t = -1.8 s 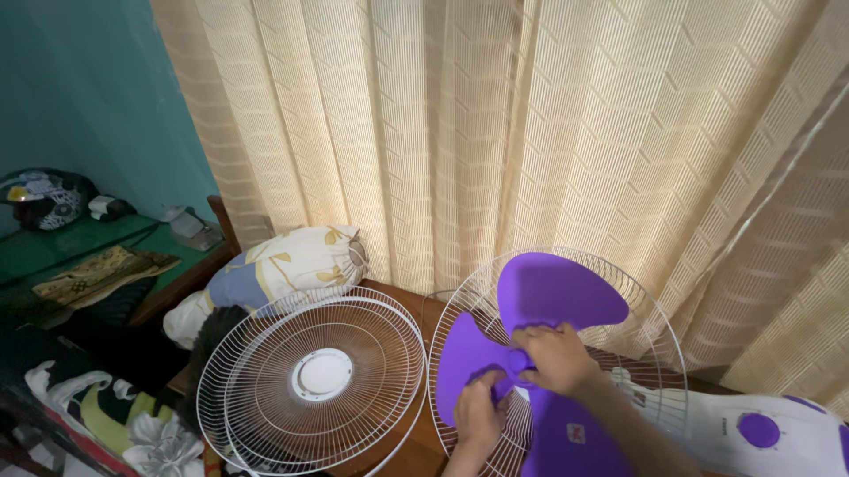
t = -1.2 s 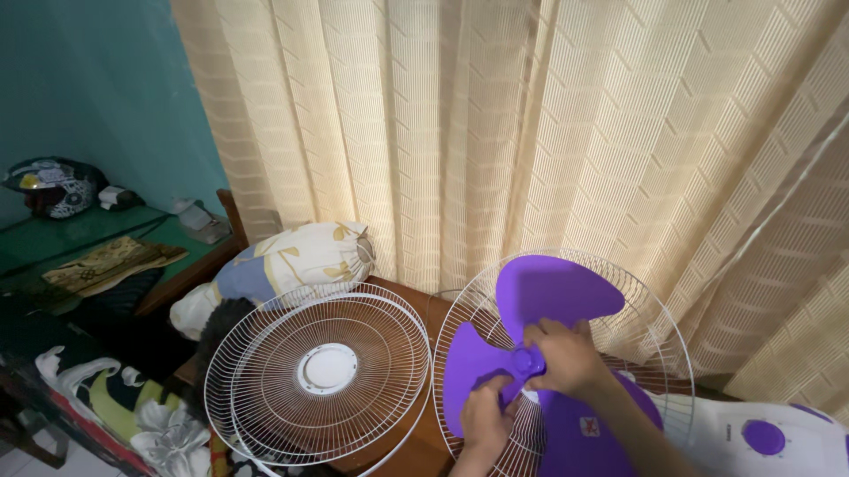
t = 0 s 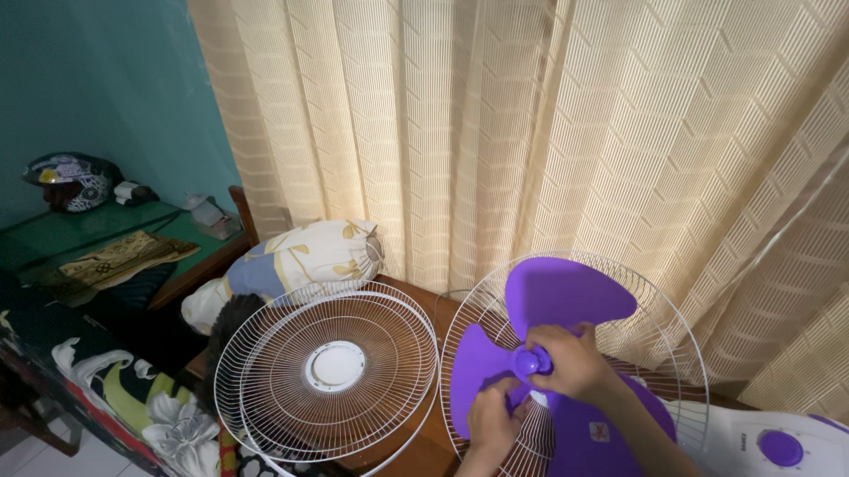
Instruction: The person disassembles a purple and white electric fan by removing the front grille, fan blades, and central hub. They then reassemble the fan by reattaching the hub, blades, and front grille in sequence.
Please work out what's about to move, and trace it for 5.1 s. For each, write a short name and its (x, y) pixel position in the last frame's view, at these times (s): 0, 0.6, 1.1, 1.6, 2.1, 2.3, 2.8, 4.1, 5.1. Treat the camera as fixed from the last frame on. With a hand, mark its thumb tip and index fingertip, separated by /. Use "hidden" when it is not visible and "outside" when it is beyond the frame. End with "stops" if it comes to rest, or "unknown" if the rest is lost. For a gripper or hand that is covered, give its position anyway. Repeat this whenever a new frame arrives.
purple blade cap: (529, 362) (424, 379) (329, 422) (323, 445) (331, 442) stops
left hand: (527, 407)/(516, 384) (405, 388)/(407, 379) (311, 422)/(307, 417) (324, 446)/(318, 435) (478, 390)/(469, 371) (527, 372)/(513, 349) (529, 368)/(523, 362) (522, 362)/(520, 361) (520, 363)/(522, 361)
right hand: (529, 379)/(528, 349) (433, 367)/(426, 369) (330, 418)/(331, 401) (338, 443)/(333, 422) (494, 365)/(494, 350) (558, 355)/(577, 335) (542, 366)/(571, 362) (530, 366)/(554, 356) (568, 372)/(555, 357)

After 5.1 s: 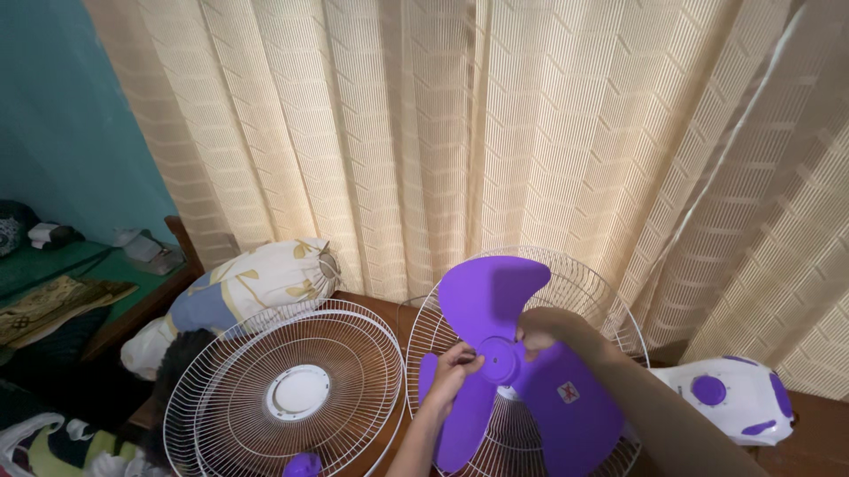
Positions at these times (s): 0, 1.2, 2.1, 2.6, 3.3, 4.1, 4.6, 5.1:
purple three-blade fan propeller: (497, 359) (495, 363) (439, 342) (357, 373) (278, 382) (292, 375) stops
left hand: (483, 358)/(485, 357) (481, 353)/(479, 360) (432, 345)/(418, 350) (357, 390)/(336, 388) (243, 410)/(218, 390) (216, 426)/(207, 443) (214, 428)/(199, 437) (232, 432)/(219, 429)
right hand: (529, 361)/(517, 348) (530, 368)/(527, 360) (483, 342)/(482, 332) (401, 359)/(399, 352) (318, 367)/(319, 356) (325, 368)/(327, 360) (331, 372)/(330, 360) (333, 375)/(320, 346)

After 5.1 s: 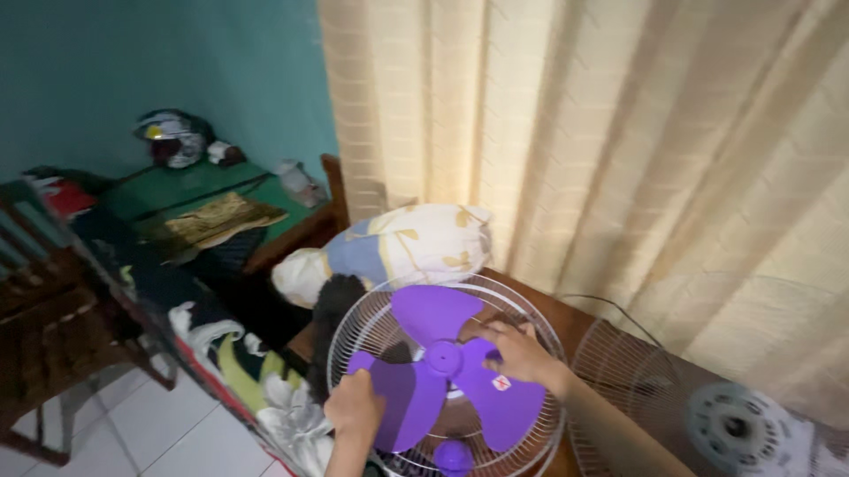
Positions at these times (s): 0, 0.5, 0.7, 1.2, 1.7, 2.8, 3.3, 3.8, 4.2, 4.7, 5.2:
white plastic lock nut: (734, 427) (734, 427) (734, 427) (711, 417) (704, 417) (710, 422) (712, 424) (708, 421) (715, 425) (715, 422) (724, 428)
left hand: (378, 394)/(365, 386) (612, 476)/(602, 425) outside/(661, 410) outside/(670, 370) outside/(669, 374) outside/(676, 378) outside/(677, 383) outside/(689, 397) outside/(680, 413) outside/(685, 395) outside/(681, 414)
right hand: (484, 366)/(471, 330) (710, 412)/(681, 343) (754, 442)/(733, 371) (699, 440)/(715, 391) (696, 439)/(709, 402) (706, 448)/(710, 401) (720, 457)/(719, 388) (694, 444)/(717, 392) (718, 458)/(708, 390) (709, 445)/(721, 400) (714, 456)/(737, 398)

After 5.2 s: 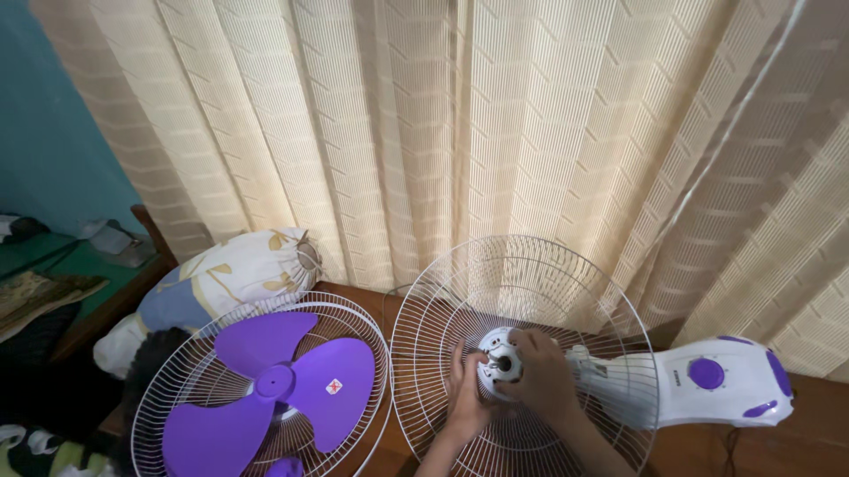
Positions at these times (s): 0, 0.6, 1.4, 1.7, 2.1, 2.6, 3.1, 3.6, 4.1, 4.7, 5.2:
left hand: (515, 416)/(486, 361) (515, 413)/(478, 348) (513, 415)/(483, 355) (497, 401)/(489, 354) (498, 398)/(485, 361) (499, 397)/(483, 348) (494, 394)/(494, 349) (504, 393)/(490, 365) (492, 396)/(494, 349) (495, 401)/(488, 368) (502, 400)/(495, 347)
right hand: (502, 387)/(508, 335) (501, 389)/(506, 338) (503, 388)/(513, 335) (492, 380)/(516, 344) (499, 384)/(514, 350) (491, 390)/(515, 334) (492, 382)/(514, 354) (504, 387)/(513, 344) (493, 384)/(519, 351) (495, 390)/(516, 347) (507, 389)/(503, 345)

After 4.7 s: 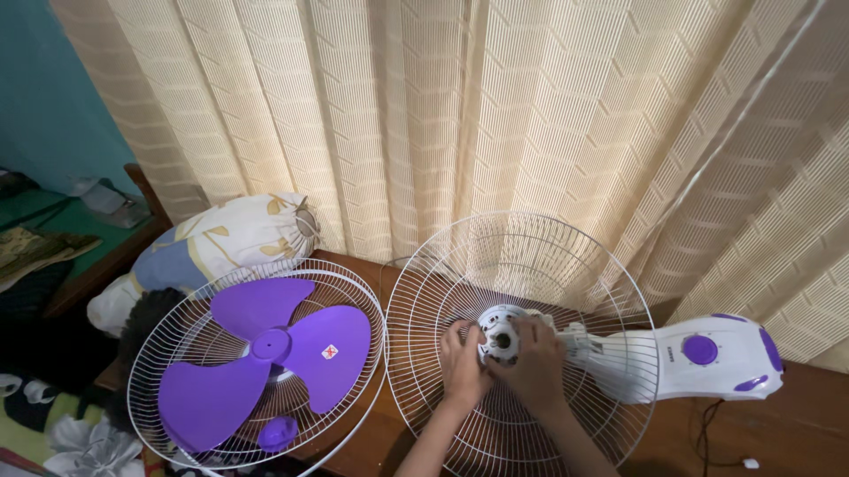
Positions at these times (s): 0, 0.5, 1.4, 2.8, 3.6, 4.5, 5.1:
left hand: (488, 373)/(483, 341) (495, 372)/(491, 320) (491, 372)/(486, 345) (488, 375)/(482, 331) (489, 373)/(477, 332) stops
right hand: (489, 362)/(512, 321) (501, 362)/(500, 319) (494, 361)/(495, 315) (482, 358)/(518, 314) (494, 363)/(507, 324) (489, 362)/(508, 317) (492, 361)/(503, 323)

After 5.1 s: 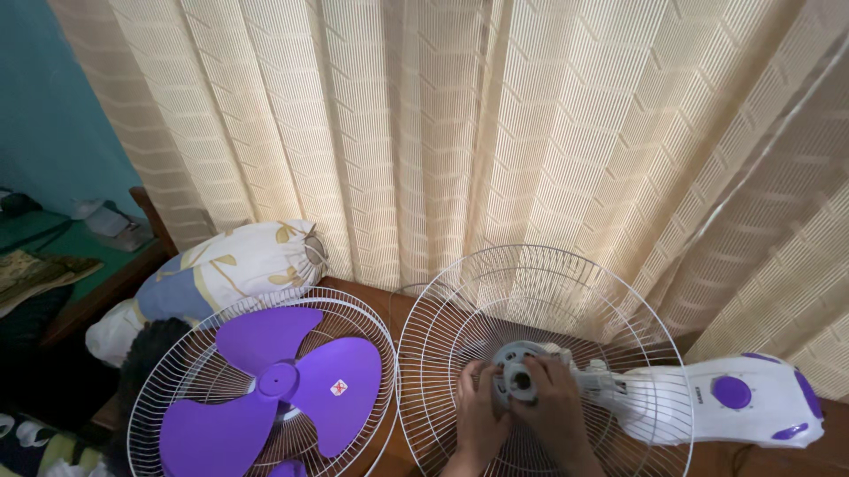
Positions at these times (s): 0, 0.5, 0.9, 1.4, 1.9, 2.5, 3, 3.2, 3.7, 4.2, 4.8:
white plastic lock nut: (521, 380) (519, 381) (520, 382) (519, 382) (518, 384) (518, 385) (518, 396) (517, 403) (497, 413) (540, 380) (532, 389)
white wire rear grille: (535, 375) (533, 376) (533, 376) (533, 377) (532, 377) (533, 377) (535, 382) (536, 386) (532, 389) (526, 396) (522, 402)
white and purple fan body: (692, 397) (692, 397) (692, 397) (692, 397) (692, 397) (692, 397) (699, 414) (700, 421) (696, 443) (691, 449) (687, 451)
left hand: (506, 415)/(494, 368) (507, 414)/(493, 368) (510, 416)/(494, 371) (506, 418)/(488, 370) (502, 418)/(489, 370) (507, 417)/(490, 371) (511, 422)/(493, 373) (512, 425)/(492, 376) (506, 415)/(502, 383) (508, 439)/(491, 396) (495, 425)/(491, 412)
right hand: (513, 398)/(525, 358) (508, 401)/(522, 353) (516, 402)/(514, 357) (514, 403)/(522, 360) (509, 405)/(522, 360) (511, 409)/(509, 362) (517, 422)/(512, 368) (515, 430)/(509, 378) (492, 437)/(492, 388) (520, 395)/(550, 358) (518, 405)/(544, 369)

